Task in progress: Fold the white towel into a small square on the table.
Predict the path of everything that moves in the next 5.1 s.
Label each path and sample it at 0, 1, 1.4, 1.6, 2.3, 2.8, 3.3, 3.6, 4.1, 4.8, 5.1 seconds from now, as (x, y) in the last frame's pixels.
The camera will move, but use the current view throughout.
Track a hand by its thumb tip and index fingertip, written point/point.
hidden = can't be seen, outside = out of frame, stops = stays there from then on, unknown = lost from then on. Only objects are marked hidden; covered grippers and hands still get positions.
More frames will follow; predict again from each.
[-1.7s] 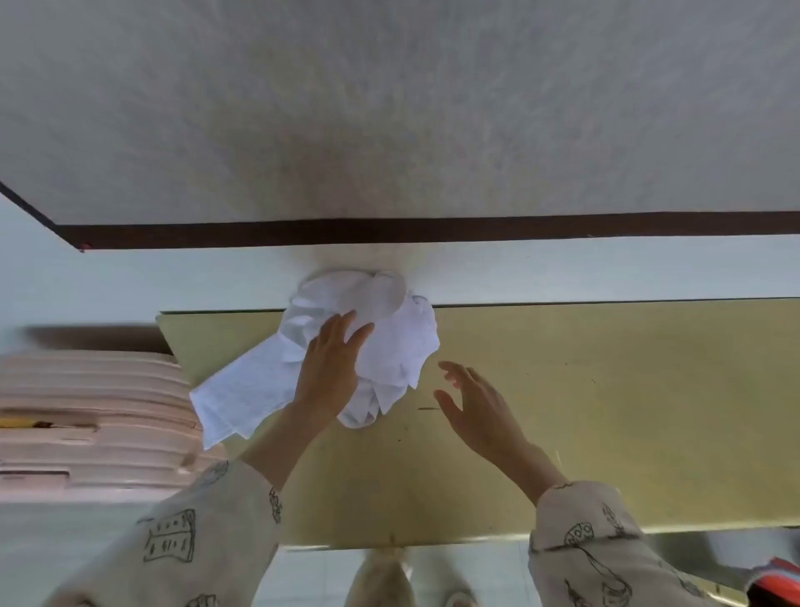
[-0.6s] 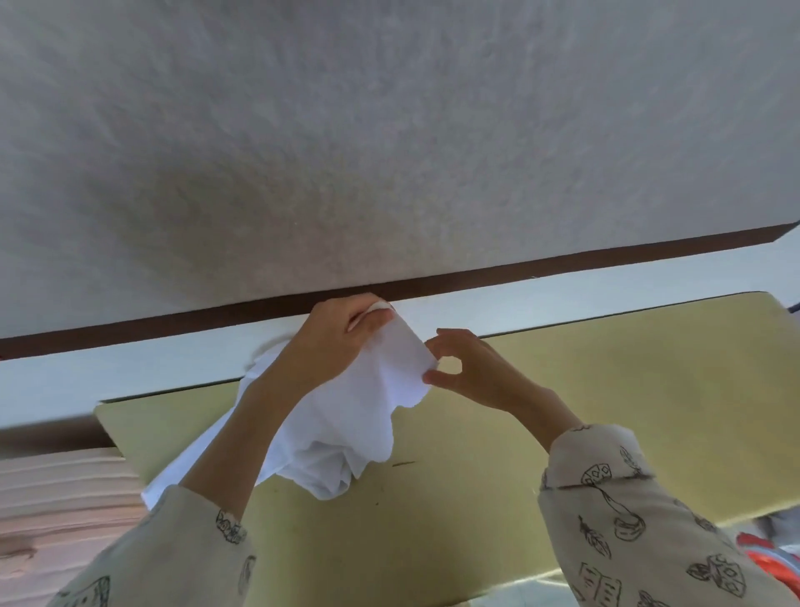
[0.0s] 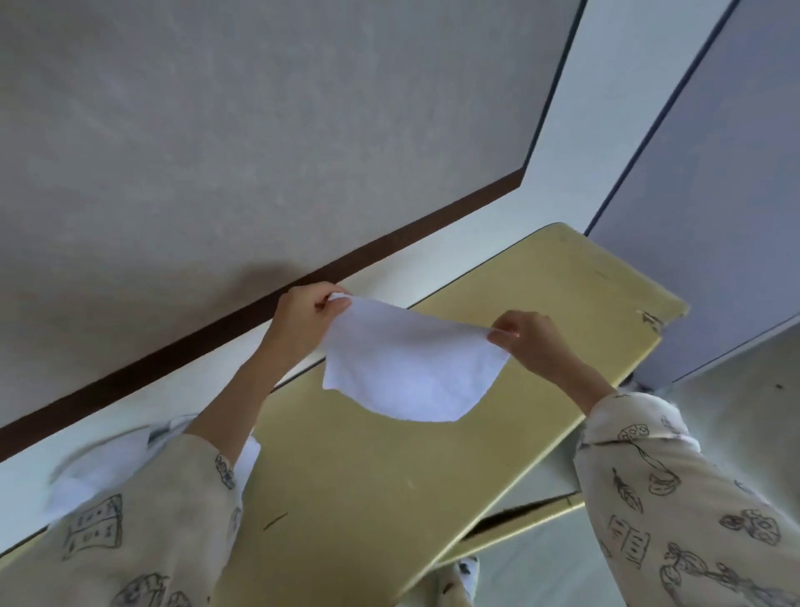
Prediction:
small white towel: (412, 363) (486, 405) (480, 398) (480, 398) (476, 396) (476, 394) (477, 397) (471, 396) (473, 396) (505, 388) (507, 388)
left hand: (342, 299)/(348, 300) (421, 403)/(418, 412) (419, 367)/(420, 367) (418, 366)/(417, 368) (415, 360)/(411, 368) (411, 358)/(396, 358) (464, 397)/(457, 375) (436, 385)/(423, 366) (424, 390)/(415, 399) (483, 364)/(484, 357) (522, 388)/(523, 394)
right hand: (493, 333)/(491, 334) (550, 409)/(548, 410) (534, 372)/(531, 370) (531, 370)/(531, 372) (531, 364)/(531, 371) (533, 363)/(543, 361) (492, 397)/(495, 373) (502, 395)/(508, 373) (468, 401)/(468, 376) (548, 385)/(536, 383) (547, 389)/(535, 388)

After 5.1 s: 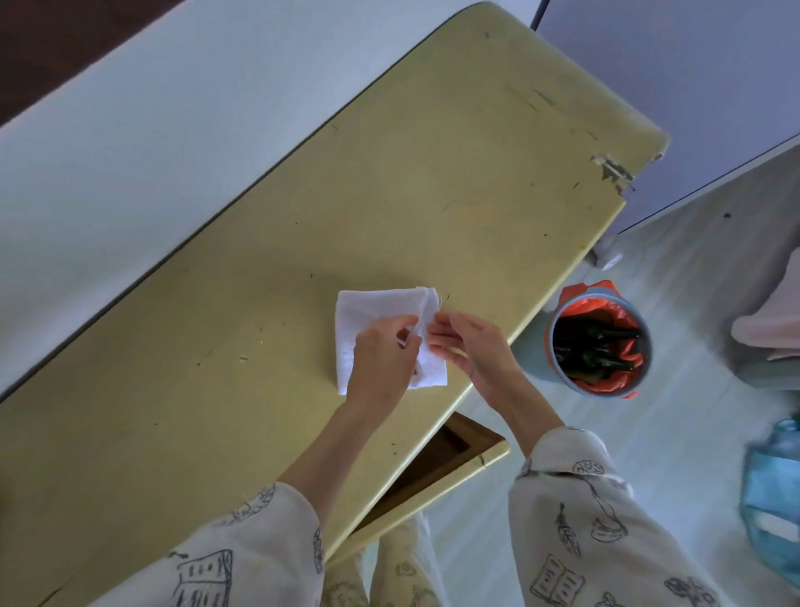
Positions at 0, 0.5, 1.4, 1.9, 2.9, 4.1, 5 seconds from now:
small white towel: (389, 332) (392, 338) (395, 336) (397, 337) (398, 337) (393, 347) (463, 411)
left hand: (410, 330)/(414, 336) (347, 332)/(344, 302) (374, 356)/(354, 316) (393, 376)/(360, 322) (387, 383)/(396, 344) (383, 341)/(363, 306) (419, 414)/(427, 373)
right hand: (450, 321)/(433, 322) (424, 322)/(424, 319) (443, 324)/(443, 320) (445, 326)/(444, 319) (439, 328)/(442, 319) (407, 333)/(422, 295) (480, 396)/(480, 402)

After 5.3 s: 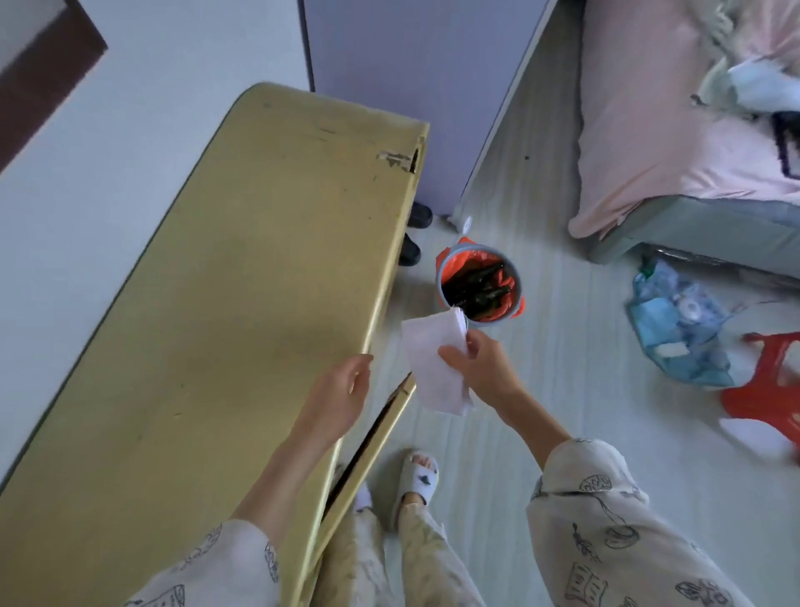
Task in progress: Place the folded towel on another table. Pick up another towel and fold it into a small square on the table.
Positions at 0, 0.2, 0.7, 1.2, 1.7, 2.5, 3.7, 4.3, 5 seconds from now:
small white towel: (435, 360) (574, 410) outside hidden hidden hidden hidden hidden hidden
left hand: (365, 366)/(373, 356) (461, 380)/(475, 373) outside unknown
right hand: (442, 349)/(447, 354) (589, 403)/(594, 413) outside unknown

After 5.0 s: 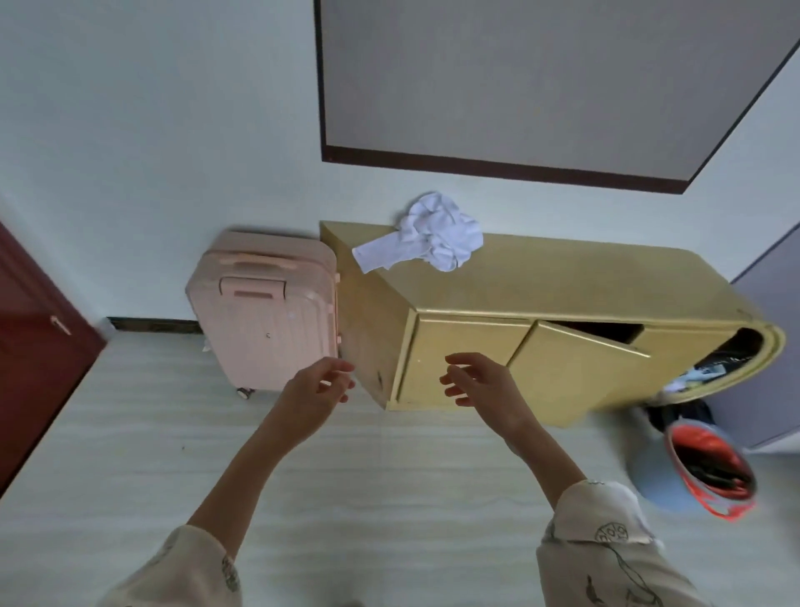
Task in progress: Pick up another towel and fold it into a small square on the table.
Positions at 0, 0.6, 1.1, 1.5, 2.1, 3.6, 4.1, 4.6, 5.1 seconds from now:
small white towel: (385, 252) (385, 252) (385, 252) (387, 249) (391, 254) (608, 220) (626, 231) (606, 278) (598, 287)
left hand: (346, 376)/(355, 371) (417, 281)/(415, 281) (388, 270)/(391, 267) (391, 263)/(389, 260) (396, 265)/(393, 267) (617, 173)/(618, 176) (597, 220)/(598, 223) (570, 266)/(571, 269) (564, 263)/(561, 266)
right hand: (451, 369)/(443, 361) (463, 264)/(457, 265) (432, 280)/(439, 268) (432, 293)/(442, 273) (439, 286)/(444, 281) (650, 221)/(645, 227) (657, 239)/(659, 248) (634, 285)/(635, 289) (632, 283)/(632, 283)

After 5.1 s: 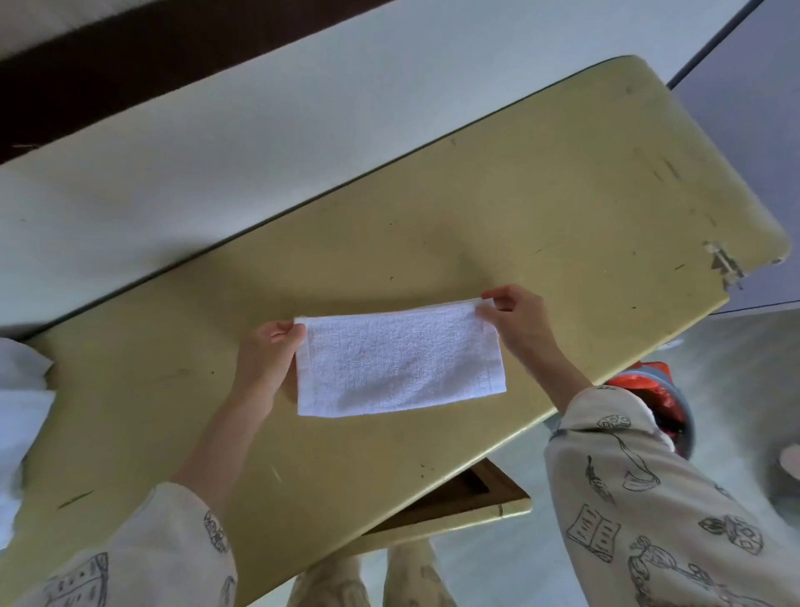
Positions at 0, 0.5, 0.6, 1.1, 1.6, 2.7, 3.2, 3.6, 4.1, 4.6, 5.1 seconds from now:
small white towel: (400, 359) (399, 358) (399, 358) (396, 360) (395, 357) (383, 359) (377, 358) (428, 362) (432, 359) stops
left hand: (301, 327)/(302, 328) (299, 327)/(299, 329) (298, 325)/(299, 328) (298, 322)/(289, 323) (372, 361)/(363, 326) (311, 356)/(282, 364) (301, 354)/(287, 341) (408, 336)/(408, 310) (453, 354)/(460, 342) (386, 374)/(395, 342) (411, 380)/(399, 340)
right hand: (479, 307)/(479, 296) (478, 297)/(476, 293) (478, 297)/(476, 292) (477, 297)/(492, 278) (412, 362)/(416, 323) (381, 365)/(389, 321) (365, 366)/(379, 318) (484, 337)/(464, 344) (473, 339)/(460, 346) (479, 343)/(477, 346) (483, 344)/(476, 340)

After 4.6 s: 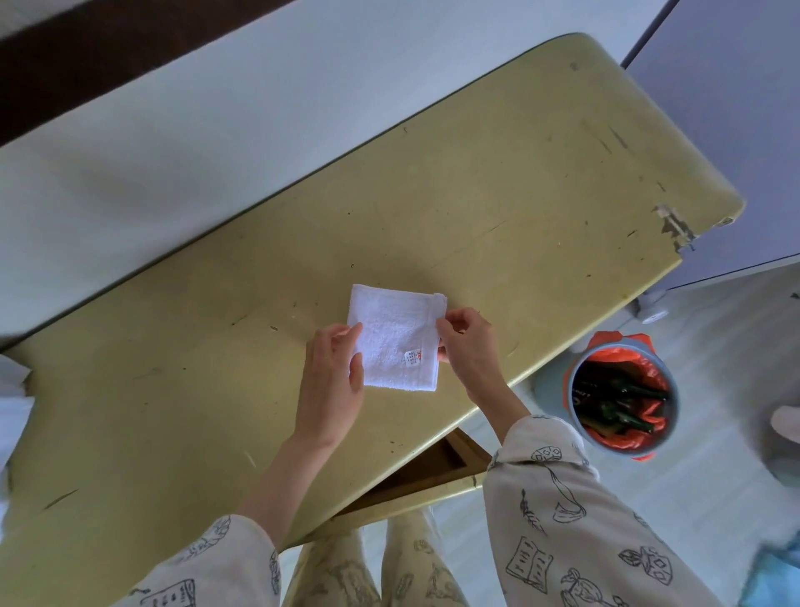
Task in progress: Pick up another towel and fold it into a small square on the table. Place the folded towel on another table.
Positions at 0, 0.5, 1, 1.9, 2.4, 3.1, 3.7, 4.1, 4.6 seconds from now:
small white towel: (395, 338) (397, 339) (394, 337) (431, 383) (460, 413) outside hidden hidden hidden
left hand: (351, 357)/(358, 326) (376, 361)/(364, 325) (377, 330)/(370, 295) (381, 386)/(390, 382) (416, 416)/(428, 385) outside unknown
right hand: (439, 321)/(436, 323) (444, 321)/(438, 318) (414, 340)/(417, 308) (509, 391)/(504, 382) (478, 412)/(473, 412) outside unknown

